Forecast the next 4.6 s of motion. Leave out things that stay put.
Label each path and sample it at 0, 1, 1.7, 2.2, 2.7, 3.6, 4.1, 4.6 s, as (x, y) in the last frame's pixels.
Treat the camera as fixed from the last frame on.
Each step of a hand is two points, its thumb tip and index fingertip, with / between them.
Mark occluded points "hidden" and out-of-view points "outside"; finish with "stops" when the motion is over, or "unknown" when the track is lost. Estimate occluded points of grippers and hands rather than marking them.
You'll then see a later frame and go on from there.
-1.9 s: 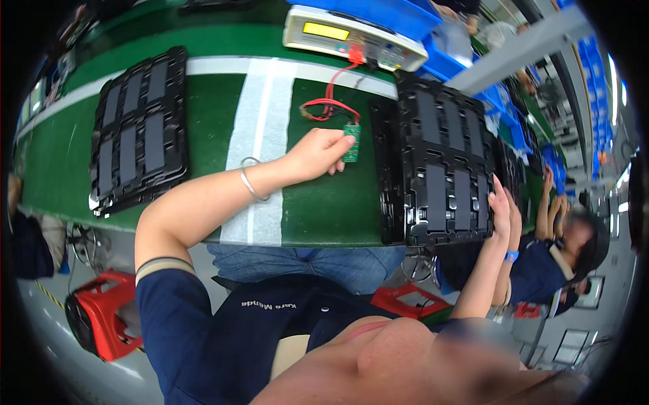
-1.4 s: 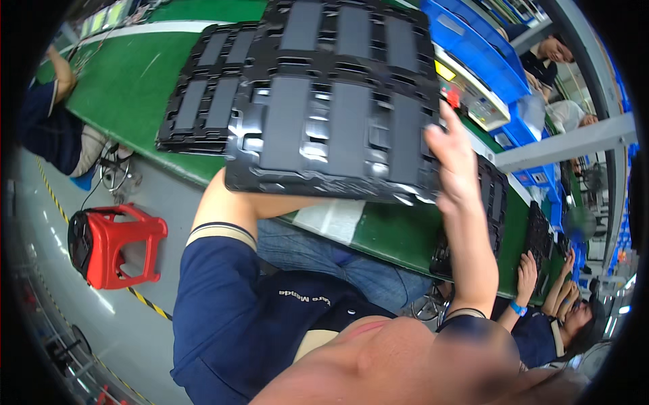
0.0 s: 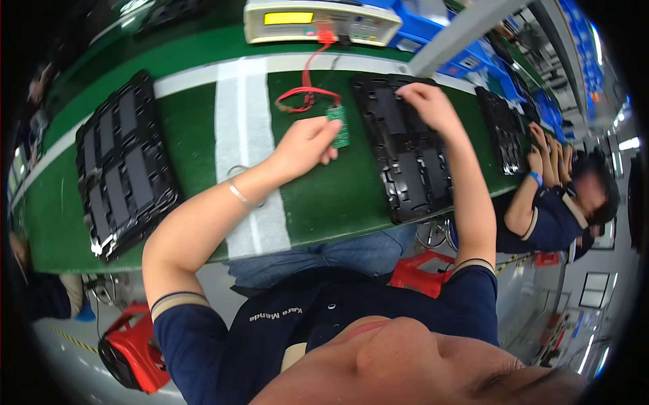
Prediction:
green circuit board with wires: (338, 127) (335, 129) (333, 130) (332, 133) (332, 134) (327, 136) (329, 135) (332, 131)
flat black battery: (391, 111) (373, 135) (355, 140) (352, 142) (352, 145) (390, 111) stops
flat black battery: hidden (415, 111) (415, 111) (415, 111) (415, 111) (415, 111) (418, 107) (359, 141)
left hand: (339, 122)/(330, 145) (336, 126)/(329, 147) (335, 125)/(329, 147) (333, 128)/(327, 150) (334, 129)/(327, 151) (328, 131)/(320, 154) (330, 131)/(322, 154) (333, 125)/(332, 146)
right hand: (405, 93)/(402, 93) (359, 125)/(356, 104) (342, 131)/(341, 109) (340, 134)/(338, 111) (341, 135)/(340, 114) (386, 90)/(389, 80) (404, 93)/(408, 84) (344, 129)/(342, 107)

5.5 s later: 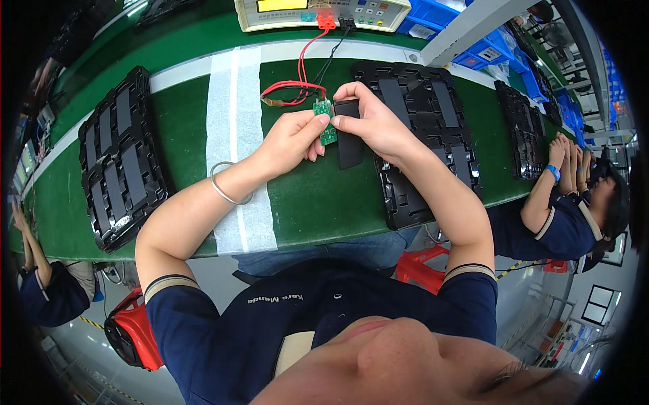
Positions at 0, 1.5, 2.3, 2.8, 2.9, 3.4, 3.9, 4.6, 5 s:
flat black battery: (349, 134) (431, 97) (431, 96) (423, 104) stops
flat black battery: (445, 103) (445, 103) (445, 103) (445, 103) (445, 103) (453, 103) (370, 133) (359, 134) (360, 137)
right hand: (334, 121)/(334, 100) (424, 75)/(419, 65) (434, 79)/(430, 69) (433, 75)/(443, 75) (435, 73)/(444, 79) (444, 78)/(446, 75) (354, 122)/(350, 92) (341, 127)/(345, 97) (340, 128)/(344, 101)

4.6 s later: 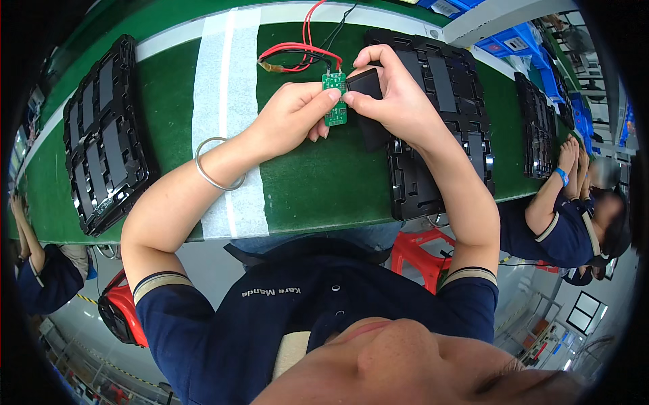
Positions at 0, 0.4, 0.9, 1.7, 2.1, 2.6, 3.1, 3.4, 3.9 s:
flat black battery: (369, 109) (370, 113) (368, 112) (353, 119) (360, 112) (466, 77) (471, 89) stops
right hand: (349, 99)/(355, 66) (347, 101)/(354, 71) (347, 100)/(355, 70) (339, 99)/(342, 71) (345, 97)/(343, 63) (469, 43)/(467, 35) (471, 65)/(468, 55) (478, 97)/(477, 110) (474, 152)/(478, 128)

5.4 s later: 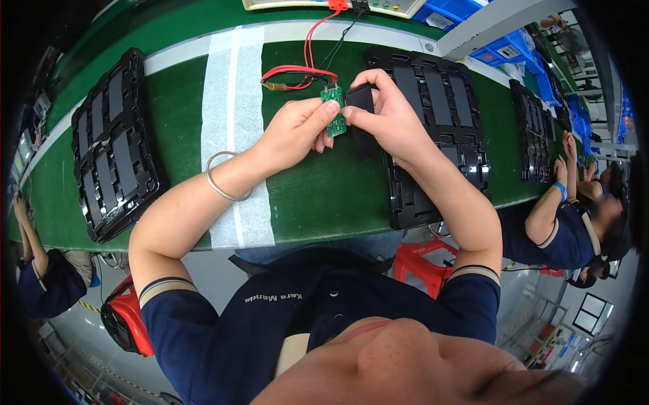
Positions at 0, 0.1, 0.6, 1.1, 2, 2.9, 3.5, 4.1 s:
flat black battery: (363, 122) (363, 122) (361, 120) (492, 155) hidden hidden hidden (476, 182)
flat black battery: (451, 175) (451, 175) (451, 175) (451, 175) (459, 176) (365, 127) (365, 128) (462, 157)
right hand: (344, 112)/(352, 89) (344, 113)/(351, 90) (344, 110)/(350, 87) (495, 137)/(498, 126) (451, 144)/(457, 145) (347, 113)/(354, 93) (344, 112)/(355, 93) (464, 135)/(467, 125)

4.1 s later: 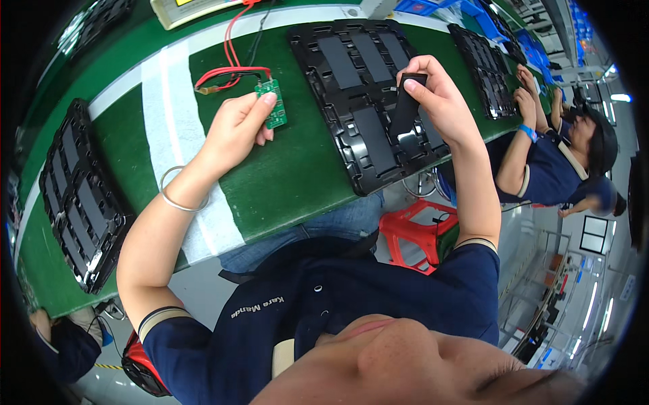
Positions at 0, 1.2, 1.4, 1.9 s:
flat black battery: (375, 141) (368, 129) (304, 83) (297, 98)
right hand: (405, 84)/(406, 73) (351, 126)/(349, 92) (284, 76)/(281, 51) (277, 96)/(279, 72)

